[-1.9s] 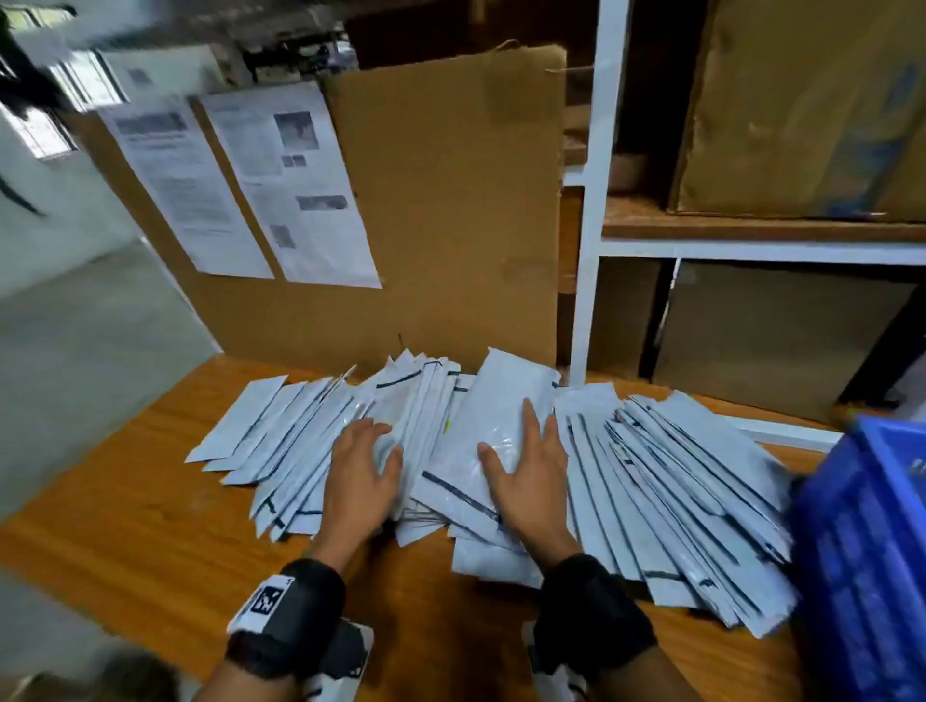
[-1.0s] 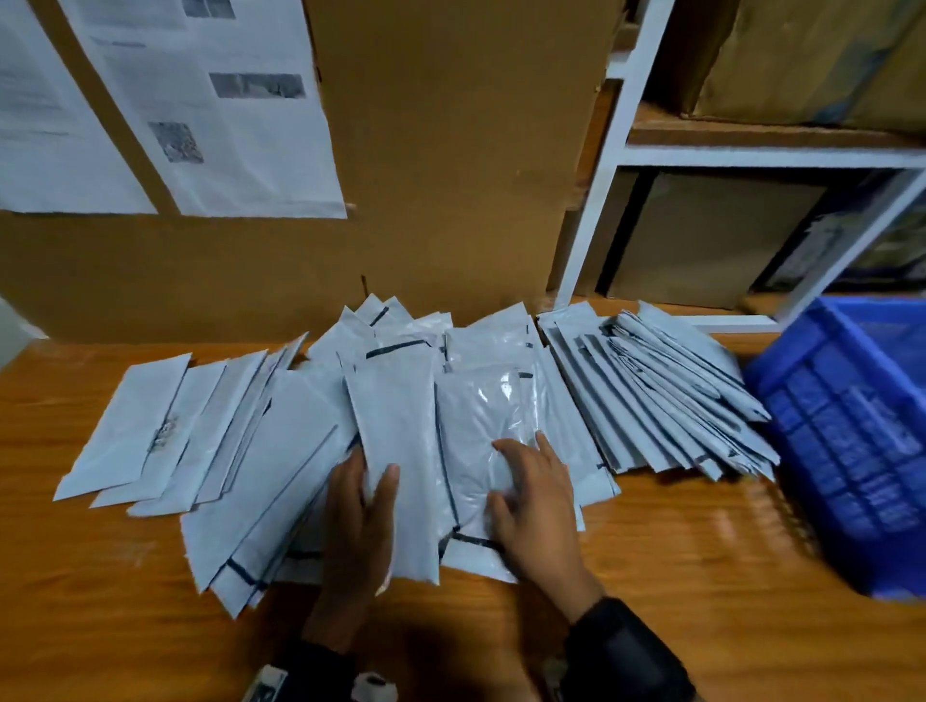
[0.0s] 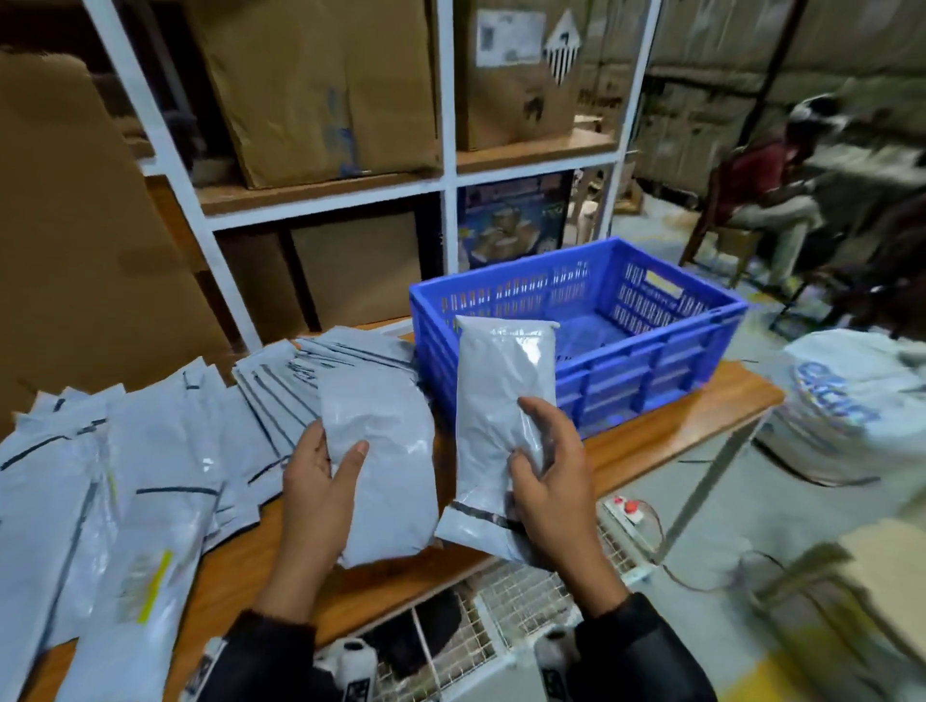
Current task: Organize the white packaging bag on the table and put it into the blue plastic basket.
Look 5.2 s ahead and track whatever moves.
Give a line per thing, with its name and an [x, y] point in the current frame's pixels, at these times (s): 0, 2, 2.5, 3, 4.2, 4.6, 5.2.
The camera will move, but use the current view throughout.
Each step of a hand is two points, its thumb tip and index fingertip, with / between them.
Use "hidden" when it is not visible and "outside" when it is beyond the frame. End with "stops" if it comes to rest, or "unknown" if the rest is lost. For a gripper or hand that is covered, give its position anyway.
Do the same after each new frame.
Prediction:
white packaging bag with black strip: [502, 434] [581, 323] [590, 312] [584, 319] [539, 369] [532, 377] [531, 374]
white packaging bag: [379, 463] [508, 380] [518, 364] [487, 384] [494, 368] stops
left hand: [362, 442]/[350, 413] [515, 353]/[499, 352] [536, 351]/[515, 331] [523, 386]/[489, 366] [493, 336]/[448, 323] [488, 344]/[448, 314] [496, 326]/[450, 317]
right hand: [517, 454]/[519, 401] [591, 308]/[574, 286] [600, 305]/[586, 275] [597, 311]/[581, 282] [554, 366]/[547, 352] [535, 383]/[512, 353] [514, 361]/[499, 336]

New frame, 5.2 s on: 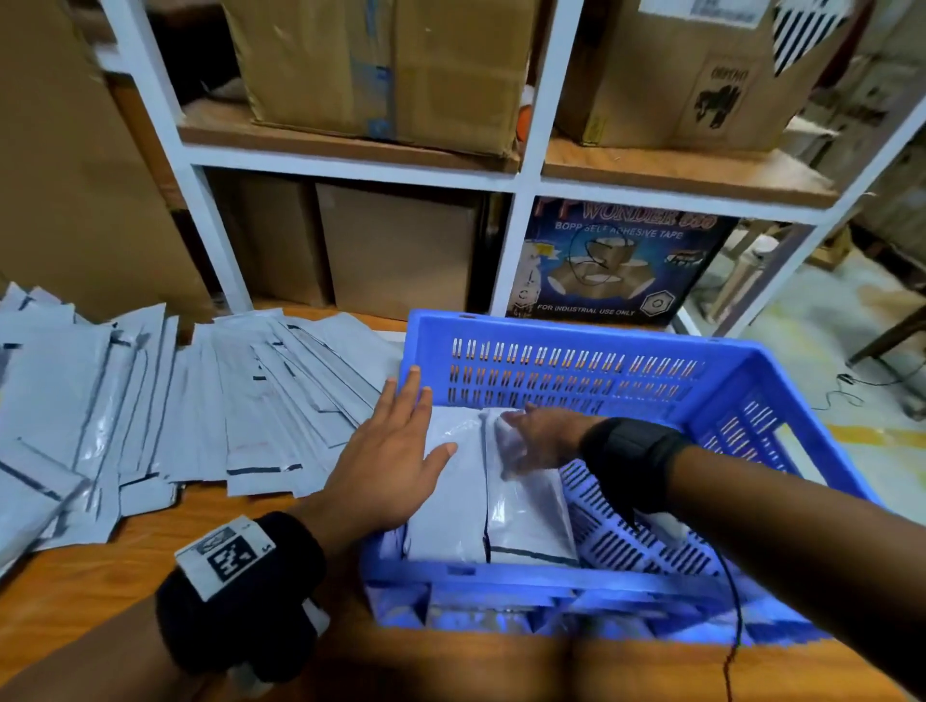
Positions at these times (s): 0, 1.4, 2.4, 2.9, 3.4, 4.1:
white packaging bag with yellow label: [26, 499] [26, 499] outside outside outside [87, 532]
plain white packaging bag: hidden [46, 413] [46, 413] [51, 421] outside [181, 679]
left hand: [460, 443]/[426, 385] outside outside outside outside outside/[0, 444]
right hand: [502, 470]/[509, 416] outside/[82, 653] [20, 419]/[71, 370] [50, 417]/[102, 390] [8, 425]/[29, 409] [246, 632]/[286, 567]

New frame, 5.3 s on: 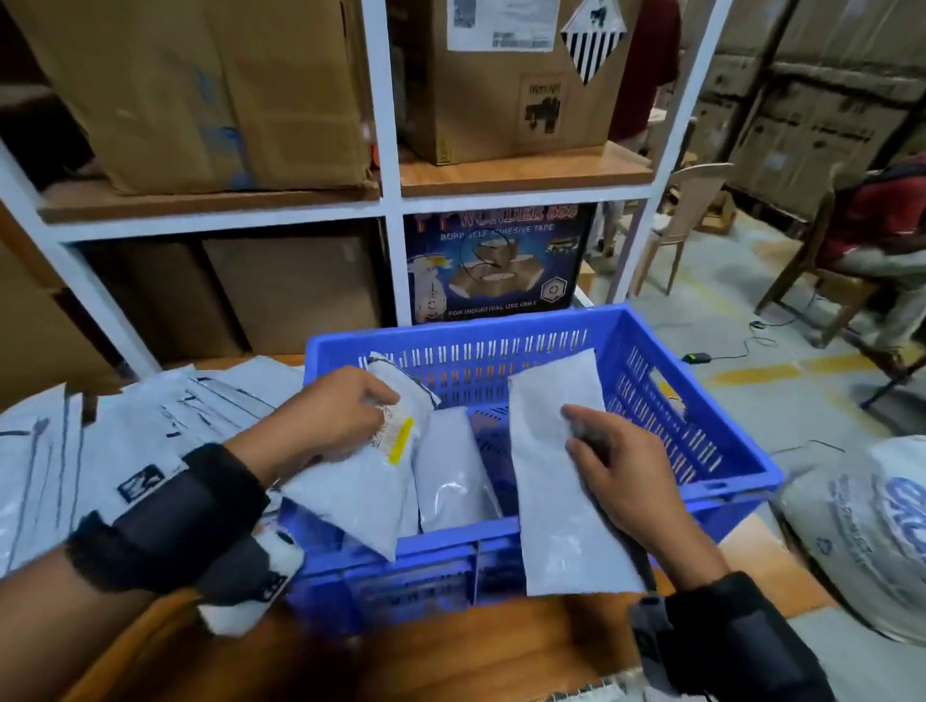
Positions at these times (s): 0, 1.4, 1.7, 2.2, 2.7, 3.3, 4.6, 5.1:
white packaging bag with yellow label: [369, 456] [390, 494] [377, 480] stops
plain white packaging bag: [569, 478] [577, 484] [572, 482] [541, 419] [450, 461] [453, 465] [437, 444] [437, 444]
left hand: [372, 413]/[405, 399] [445, 467]/[406, 426] [410, 472]/[359, 409] [375, 465]/[326, 403] [364, 464]/[310, 406] [375, 467]/[329, 416] [297, 686]/[256, 587] outside
right hand: [572, 443]/[564, 408] [579, 440]/[565, 432] [580, 451]/[569, 439] [526, 389]/[499, 376] [457, 447]/[453, 408] [444, 488]/[422, 423] [411, 615]/[443, 498] outside

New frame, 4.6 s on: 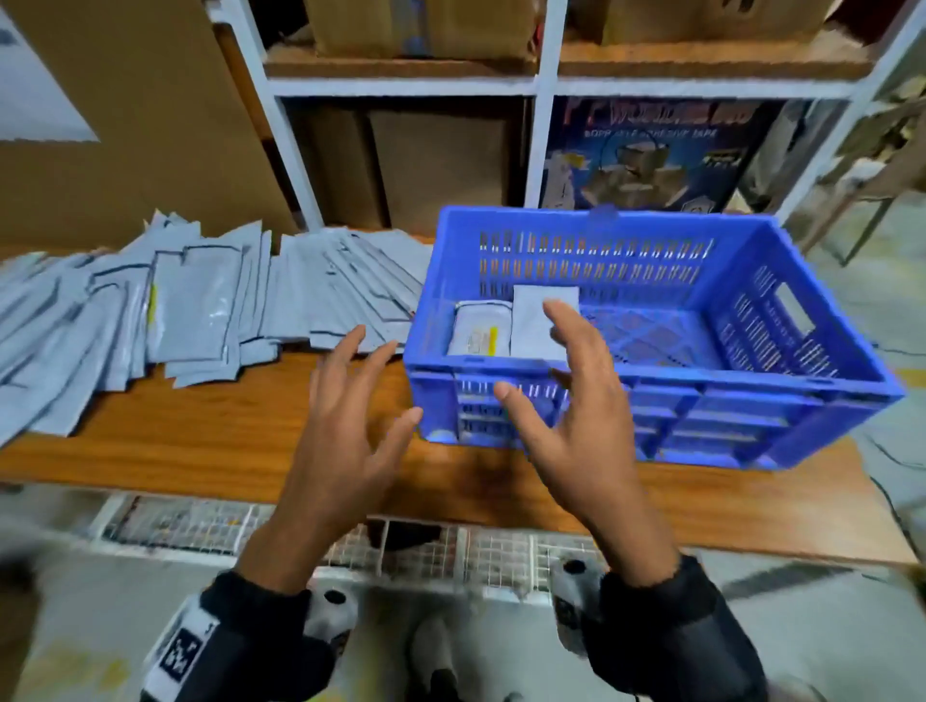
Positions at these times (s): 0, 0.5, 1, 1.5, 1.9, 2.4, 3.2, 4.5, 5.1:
glossy white packaging bag with black strip: [195, 301] [195, 301] [195, 301] [195, 301] [205, 302] [170, 302] [153, 340] [451, 417] [587, 315]
white packaging bag: hidden [23, 408] [23, 408] [23, 408] [44, 399] [36, 393] [14, 380] [319, 382] [419, 295]
left hand: [417, 406]/[397, 345] [248, 518]/[216, 460] [28, 416]/outside [25, 347]/[24, 332] [83, 375]/[54, 364] [77, 375]/[51, 369] [14, 337]/[18, 349] [338, 348]/[337, 303] [440, 257]/[457, 221]
right hand: [505, 381]/[547, 309] [308, 487]/[333, 417] [80, 397]/[119, 339] [143, 307]/[166, 273] [187, 316]/[234, 286] [172, 299]/[183, 292] [162, 341]/[168, 337] [452, 425]/[514, 399] [590, 324]/[666, 280]

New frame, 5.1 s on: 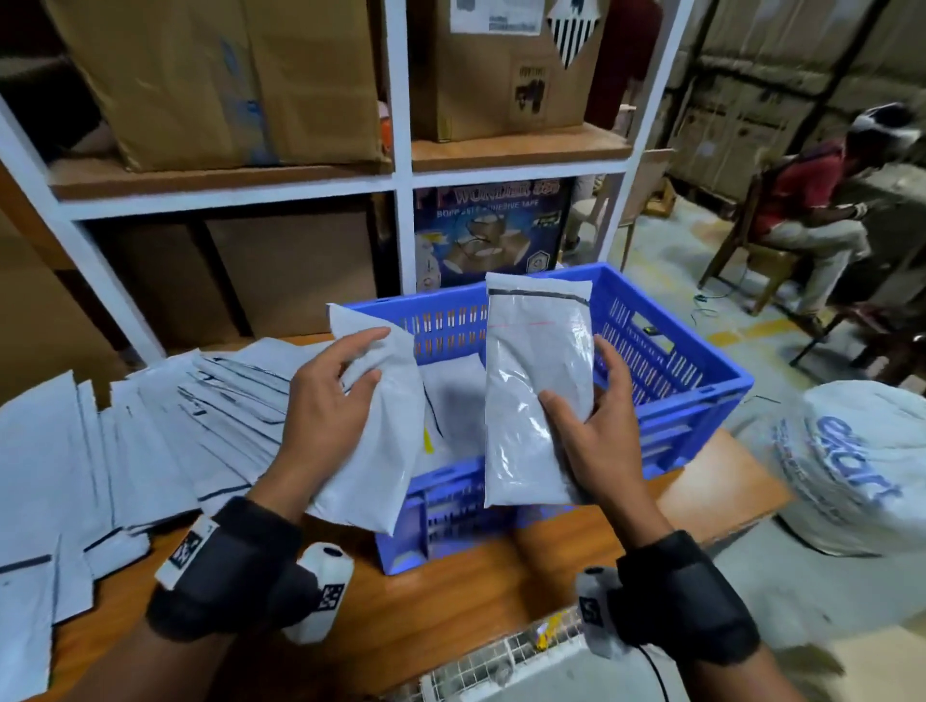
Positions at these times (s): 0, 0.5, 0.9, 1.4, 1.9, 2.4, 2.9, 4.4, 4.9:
glossy white packaging bag with black strip: [537, 388] [534, 358] [548, 372] [563, 376] [563, 381] [567, 385] [526, 347] [478, 415] [471, 397]
white packaging bag: [370, 420] [395, 383] [417, 401] [421, 432] [426, 429] [417, 423] stops
left hand: [373, 369]/[384, 329] [365, 347]/[396, 325] [396, 371]/[408, 362] [434, 433]/[409, 392] [430, 453]/[416, 380] [436, 390]/[404, 339] [432, 408]/[380, 362] [436, 424]/[385, 361] [443, 409]/[388, 358]
right hand: [542, 395]/[592, 340] [538, 355]/[540, 315] [553, 362]/[547, 327] [567, 363]/[556, 333] [568, 367]/[552, 337] [578, 360]/[548, 346] [529, 335]/[507, 324] [490, 436]/[440, 382] [464, 355]/[441, 292]

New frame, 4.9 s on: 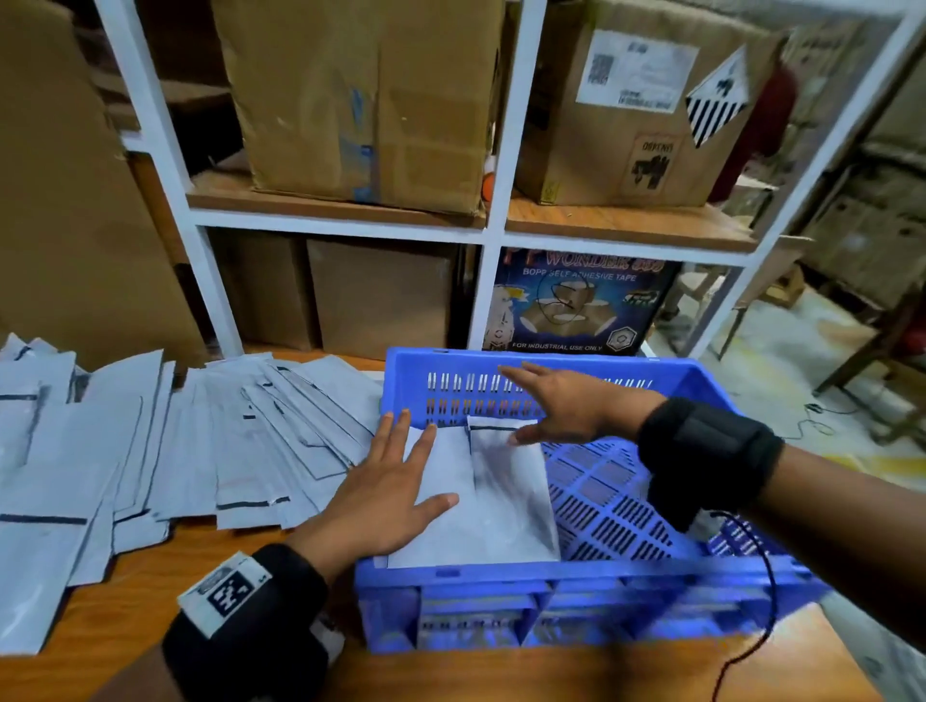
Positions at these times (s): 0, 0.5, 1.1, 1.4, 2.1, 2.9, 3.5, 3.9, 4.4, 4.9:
plain white packaging bag: hidden hidden outside outside outside outside outside outside [294, 597] [435, 500]
glossy white packaging bag with black strip: hidden hidden outside outside outside outside outside [128, 664] outside [591, 535]
left hand: [467, 499]/[429, 419] [481, 495]/[447, 406] outside outside outside outside outside outside [279, 568]/[304, 548] [430, 466]/[441, 445]
right hand: [509, 439]/[502, 361] [549, 514]/[580, 414] outside/[386, 667] outside/[142, 669] outside outside outside [162, 653]/[214, 594] outside [627, 523]/[652, 479]

